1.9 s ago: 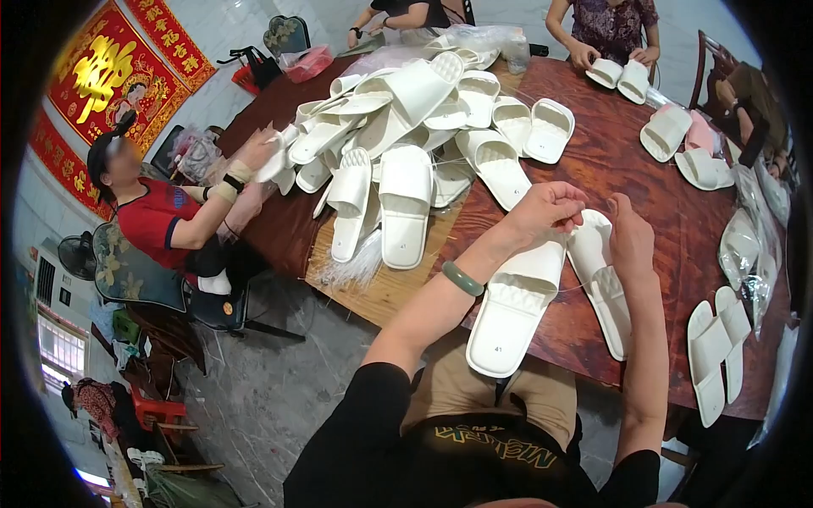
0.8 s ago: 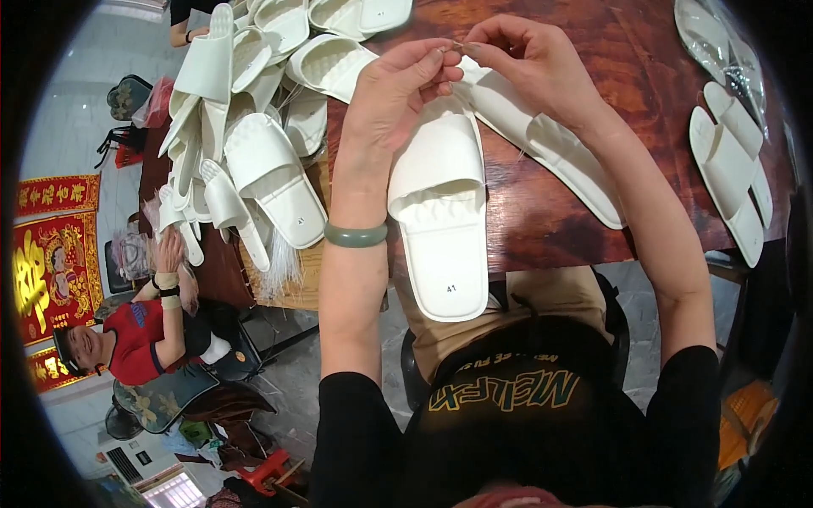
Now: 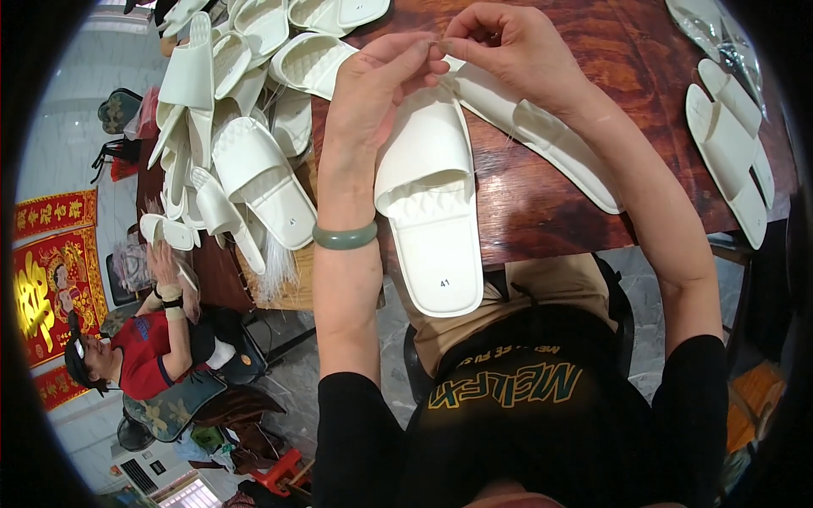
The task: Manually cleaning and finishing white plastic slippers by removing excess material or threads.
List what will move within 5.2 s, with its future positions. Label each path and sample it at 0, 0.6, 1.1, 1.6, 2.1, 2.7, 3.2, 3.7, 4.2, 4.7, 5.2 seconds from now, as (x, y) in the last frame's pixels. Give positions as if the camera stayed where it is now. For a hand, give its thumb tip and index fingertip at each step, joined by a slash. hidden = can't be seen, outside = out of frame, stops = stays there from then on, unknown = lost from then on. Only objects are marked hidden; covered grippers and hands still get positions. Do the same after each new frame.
thin clear plastic loop tie: (438, 43) (443, 45) (444, 41) (436, 55) (437, 52) (437, 54) (439, 52) (440, 60) (452, 42) (457, 45) (454, 52)
left hand: (419, 44)/(431, 36) (429, 49)/(443, 45) (431, 42)/(443, 42) (422, 57)/(434, 59) (425, 54)/(434, 56) (423, 54)/(430, 56) (425, 57)/(434, 59) (427, 61)/(437, 63) (436, 43)/(445, 42) (443, 46)/(452, 47) (441, 54)/(448, 55)
right hand: (452, 41)/(456, 45) (452, 44)/(458, 38) (456, 39)/(462, 34) (449, 55)/(456, 53) (449, 52)/(456, 49) (447, 52)/(453, 47) (451, 53)/(458, 50) (450, 59)/(453, 52) (463, 39)/(468, 38) (468, 41)/(474, 47) (468, 48)/(473, 51)

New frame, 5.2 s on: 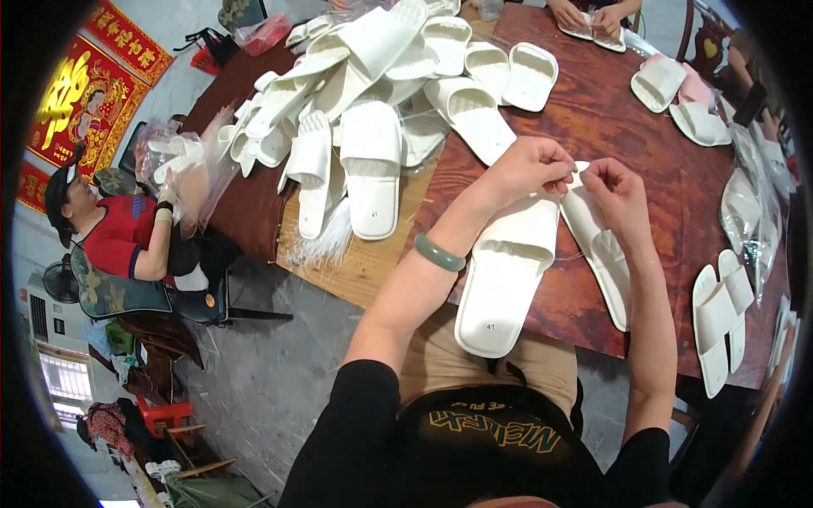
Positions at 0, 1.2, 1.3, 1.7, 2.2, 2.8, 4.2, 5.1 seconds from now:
white plastic slipper: (511, 267) (511, 267) (511, 267) (511, 267) (511, 267) (511, 267) (511, 267) (529, 225)
left hand: (571, 168)/(572, 171) (570, 172)/(571, 173) (570, 172)/(572, 173) (570, 165)/(571, 166) (564, 160)/(567, 161) (567, 166)/(569, 165) (488, 21)/(492, 25) (574, 225)/(553, 231)
right hand: (586, 174)/(587, 177) (580, 177)/(583, 179) (579, 177)/(583, 180) (580, 174)/(580, 174) (580, 172)/(580, 171) (577, 170)/(579, 170) (593, 147)/(586, 153) (597, 179)/(587, 170)

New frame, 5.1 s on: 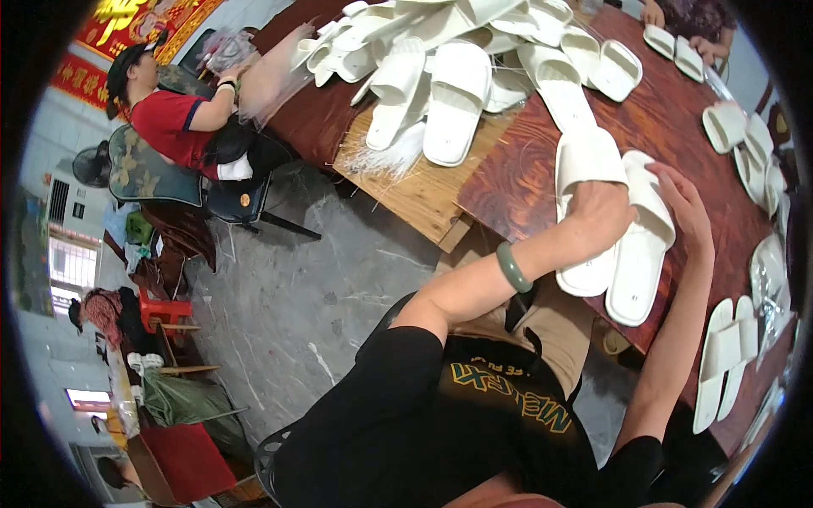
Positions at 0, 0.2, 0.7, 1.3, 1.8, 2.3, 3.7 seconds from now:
white plastic slipper: (589, 197) (568, 151) hidden hidden hidden hidden hidden
white plastic slipper: (640, 236) (616, 232) hidden hidden hidden hidden hidden
white plastic slipper: (713, 362) (713, 362) (713, 362) (713, 362) (669, 306) (642, 219) (642, 219)
white plastic slipper: (739, 352) (739, 352) (739, 352) (739, 352) (707, 316) (687, 255) (687, 255)
left hand: (630, 208)/(610, 209) (574, 193)/(567, 195) outside (382, 11)/(385, 18) (642, 96)/(644, 112) (388, 29)/(381, 26) (592, 252)/(597, 237)
right hand: (659, 176)/(652, 167) (685, 171)/(675, 172) (661, 172)/(661, 170) (736, 371)/(749, 360) (689, 292)/(694, 286) (693, 264)/(693, 245) unknown

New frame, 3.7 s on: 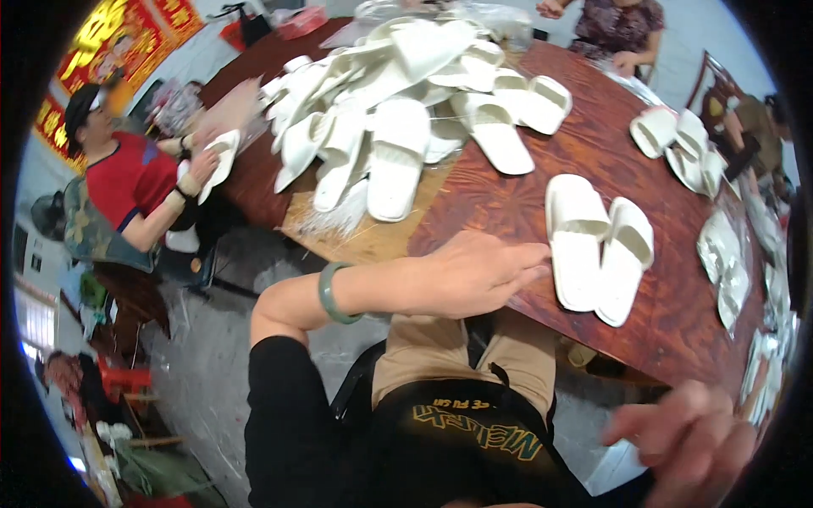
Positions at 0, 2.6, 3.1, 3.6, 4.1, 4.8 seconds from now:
left hand: (543, 277)/(545, 263) (638, 321)/(615, 354) (567, 301)/(573, 306) (583, 283)/(585, 278) (568, 263)/(570, 276) (573, 272)/(555, 279)

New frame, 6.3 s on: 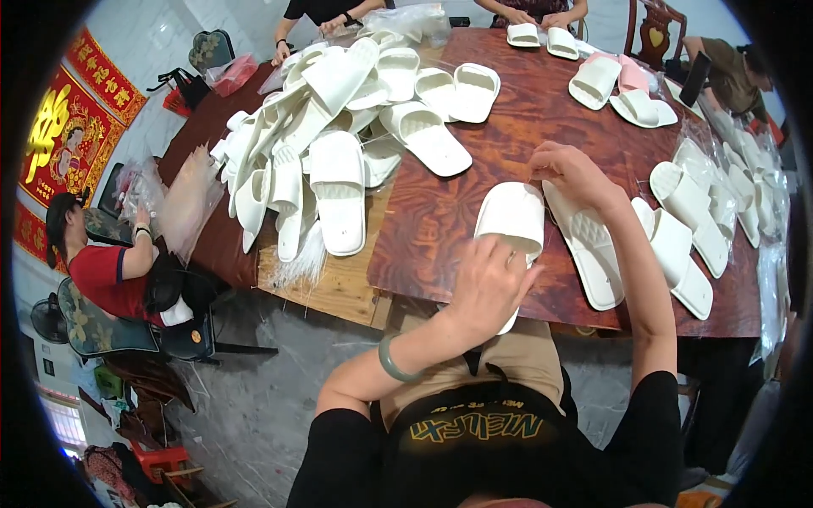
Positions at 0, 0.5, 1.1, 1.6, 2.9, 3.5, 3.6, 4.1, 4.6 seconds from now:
white plastic slipper: (588, 244) (588, 244) (588, 244) (588, 244) (584, 227) (576, 234) stops
thin clear plastic loop tie: hidden (540, 177) (531, 186) (542, 240) (551, 188) (533, 158) (544, 145) stops
left hand: (523, 261)/(518, 253) (536, 187)/(539, 185) (531, 178)/(535, 182) (527, 150)/(528, 155) (557, 158)/(564, 162) (522, 133)/(529, 130) (511, 128)/(520, 127) (505, 119)/(512, 121) (513, 127)/(527, 128)
right hand: (538, 177)/(533, 167) (539, 173)/(535, 159) (462, 304)/(457, 290) (595, 266)/(592, 256) (582, 218)/(585, 219) (534, 160)/(532, 158) (548, 150)/(542, 147) (551, 145)/(549, 147) (552, 147)/(547, 142)

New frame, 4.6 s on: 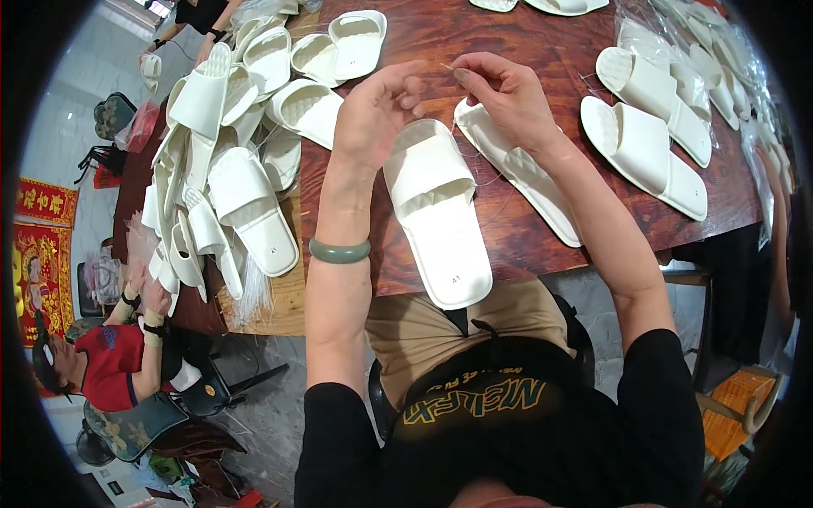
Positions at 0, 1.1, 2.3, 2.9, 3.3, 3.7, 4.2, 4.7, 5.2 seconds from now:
thin clear plastic loop tie: (451, 69) (442, 80) (452, 80) (453, 81) (442, 83) (440, 85) (451, 84) (448, 82) (444, 79)
left hand: (401, 70)/(421, 63) (423, 78)/(432, 72) (436, 79)/(446, 81) (440, 81)/(449, 82) (433, 83)/(439, 82) (428, 85)/(436, 83) (442, 82)/(450, 82) (435, 78)/(444, 78) (433, 78)/(443, 79)

